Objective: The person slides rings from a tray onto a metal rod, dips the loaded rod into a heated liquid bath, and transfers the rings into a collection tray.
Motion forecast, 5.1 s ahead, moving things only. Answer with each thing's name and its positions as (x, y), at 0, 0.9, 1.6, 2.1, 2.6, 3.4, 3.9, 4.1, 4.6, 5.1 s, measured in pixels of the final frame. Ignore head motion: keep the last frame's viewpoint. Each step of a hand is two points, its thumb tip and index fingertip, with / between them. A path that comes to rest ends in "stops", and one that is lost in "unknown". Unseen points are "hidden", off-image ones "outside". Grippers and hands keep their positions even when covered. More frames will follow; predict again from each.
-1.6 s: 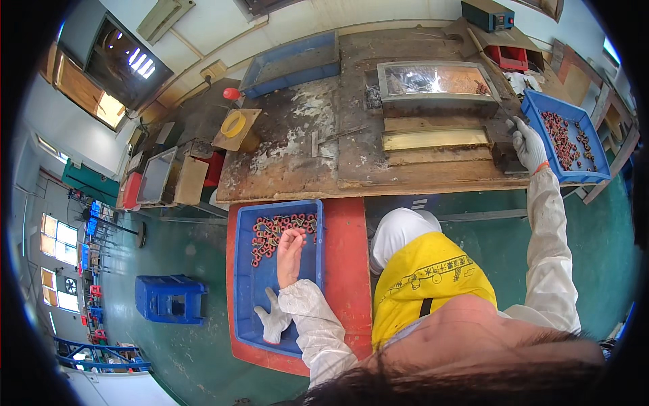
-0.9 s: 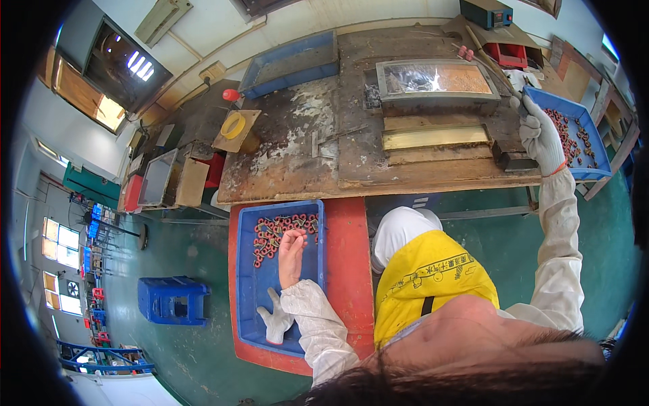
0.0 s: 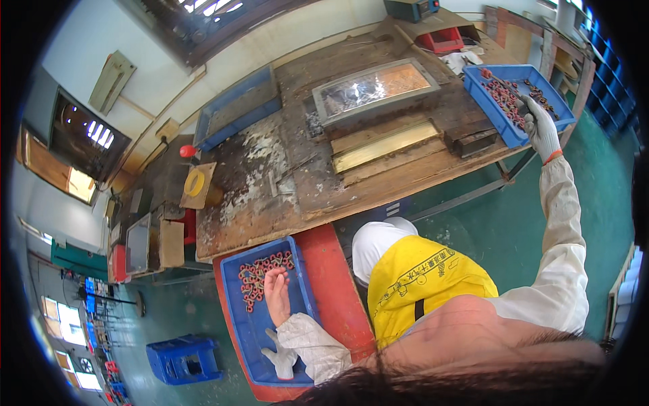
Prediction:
metal rod with dark cross handle: (512, 91) (534, 89) (537, 91) (534, 87) (535, 88) (535, 86) (535, 87) (534, 87) (534, 86) (538, 92)
T-shaped metal scraper: (290, 172) (290, 172) (291, 172) (277, 154) (255, 112) (391, 70) (384, 78) (358, 83) (311, 103) (279, 104)
left hand: (281, 275)/(279, 271) (268, 279)/(266, 273) (309, 165)/(304, 160) (283, 156)/(280, 155) (221, 110)/(222, 114) (366, 58)/(367, 61) (350, 67)/(352, 70) (329, 75)/(331, 78) (282, 97)/(283, 100) (249, 103)/(251, 106)
right hand: (532, 99)/(524, 96) (547, 95)/(544, 98) (545, 100)/(540, 99) stops

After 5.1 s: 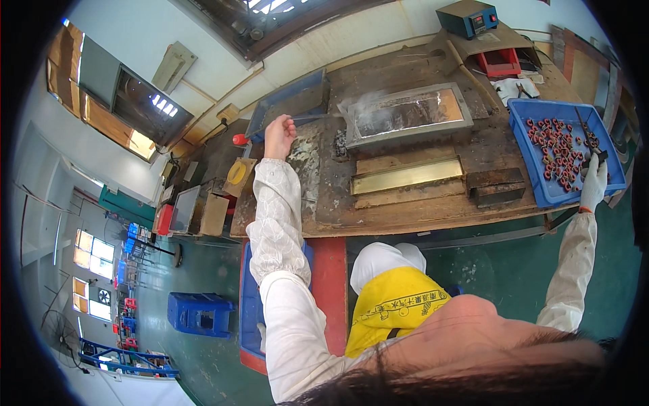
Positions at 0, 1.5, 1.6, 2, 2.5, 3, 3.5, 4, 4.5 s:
metal rod with dark cross handle: (589, 141) hidden hidden (354, 209) (306, 248) (305, 250) (304, 253) stops
T-shaped metal scraper: (314, 117) (323, 175) stops
copper-wound ring: hidden hidden hidden hidden hidden hidden (304, 267) (275, 257) (283, 255)
left hand: (284, 115)/(286, 118) (259, 259)/(260, 264) (276, 262)/(276, 263) (303, 265)/(302, 259) (315, 271)/(305, 266) (313, 271)/(307, 263) (310, 271)/(303, 266) (271, 262)/(275, 256) (280, 261)/(283, 255)

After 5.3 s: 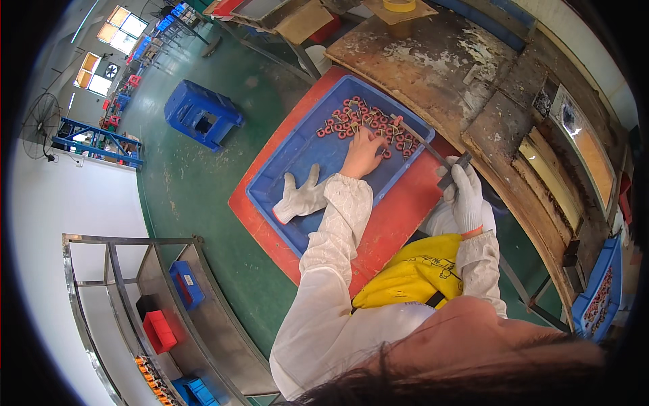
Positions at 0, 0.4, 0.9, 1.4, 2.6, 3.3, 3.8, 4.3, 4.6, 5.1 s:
metal rod with dark cross handle: (430, 149) (429, 150) (425, 152) (424, 155) (425, 156) (425, 155) (491, 163) (551, 208) stops
copper-wound ring: (398, 121) (396, 123) (395, 130) (395, 135) (398, 138) (399, 138) (473, 131) (555, 181) stops
copper-wound ring: (386, 153) (380, 120) (389, 128) (390, 133) (393, 135) (394, 136) (470, 126) (556, 177) stops
left hand: (380, 159)/(383, 147) (376, 127)/(379, 120) (386, 134)/(390, 125) (388, 142)/(393, 130) (391, 144)/(396, 133) (391, 143)/(397, 130) (362, 123)/(364, 120) (354, 125)/(350, 121) stops
right hand: (460, 165)/(451, 161) (459, 166)/(451, 161) (457, 167)/(448, 163) (455, 168)/(447, 165) (455, 169)/(447, 165) (456, 168)/(447, 165) (516, 192)/(509, 182) (550, 235)/(550, 227) stops

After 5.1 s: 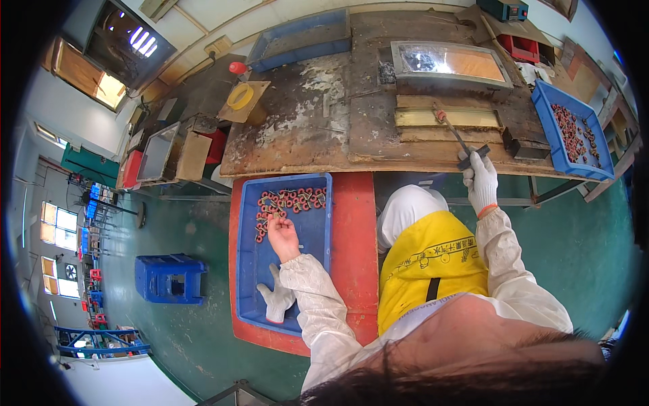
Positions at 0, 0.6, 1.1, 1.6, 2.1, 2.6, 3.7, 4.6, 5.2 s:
metal rod with dark cross handle: (457, 137) (459, 136) (503, 88) stops
copper-wound ring: (442, 118) (444, 116) (487, 68) stops
copper-wound ring: (440, 115) (441, 113) (484, 63) stops
left hand: (275, 218)/(270, 214) (276, 216)/(270, 213) (277, 218)/(270, 214) (277, 219)/(270, 214) (277, 218)/(270, 214) (269, 216)/(272, 219) (266, 216)/(274, 229) (278, 219)/(273, 217) (280, 221)/(272, 217)
right hand: (476, 154)/(472, 149) (479, 154)/(475, 148) (523, 108)/(517, 102) (519, 101)/(514, 96) stops

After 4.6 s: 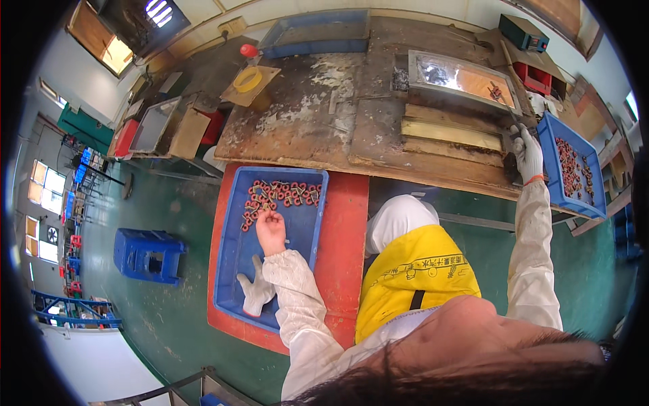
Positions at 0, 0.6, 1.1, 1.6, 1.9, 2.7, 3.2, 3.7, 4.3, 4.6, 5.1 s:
metal rod with dark cross handle: (509, 111) (509, 110) (517, 96) (546, 131) (559, 150) (571, 164) (578, 172) (591, 176) (579, 158) (480, 149) (332, 193)
copper-wound ring: (497, 93) (497, 92) (496, 70) hidden hidden hidden hidden hidden hidden hidden hidden
copper-wound ring: (495, 90) (495, 88) (491, 65) hidden hidden hidden hidden hidden hidden hidden hidden
copper-wound ring: hidden hidden hidden hidden hidden hidden hidden (284, 214) (292, 211) (296, 210) (298, 210)
left hand: (266, 210)/(262, 208) (269, 213)/(260, 207) (266, 209)/(260, 206) (266, 205)/(261, 205) (261, 209)/(259, 209) (294, 211)/(287, 197) (293, 215)/(288, 215) (290, 217)/(284, 216) (293, 217)/(285, 217) (295, 217)/(286, 209) (298, 217)/(290, 209)
right hand: (525, 128)/(521, 123) (525, 129)/(520, 123) (542, 120)/(532, 111) unknown

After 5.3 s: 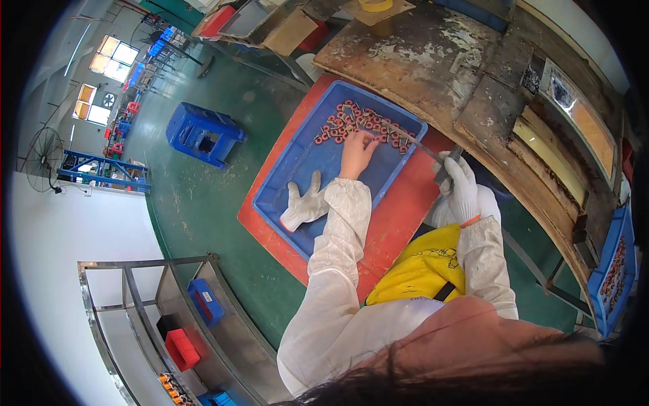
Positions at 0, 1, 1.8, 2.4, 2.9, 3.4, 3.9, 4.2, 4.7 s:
copper-wound ring: (381, 139) (388, 128) (389, 128) (388, 128) (389, 131) (390, 134) (390, 136) stops
copper-wound ring: hidden hidden (381, 147) (370, 126) (376, 126) (382, 129) (385, 136) stops
left hand: (376, 145)/(372, 137) (381, 149)/(383, 138) (378, 148)/(373, 140) (372, 131)/(372, 126) (375, 129)/(377, 123) (381, 133)/(384, 127) (389, 143)/(392, 131) stops

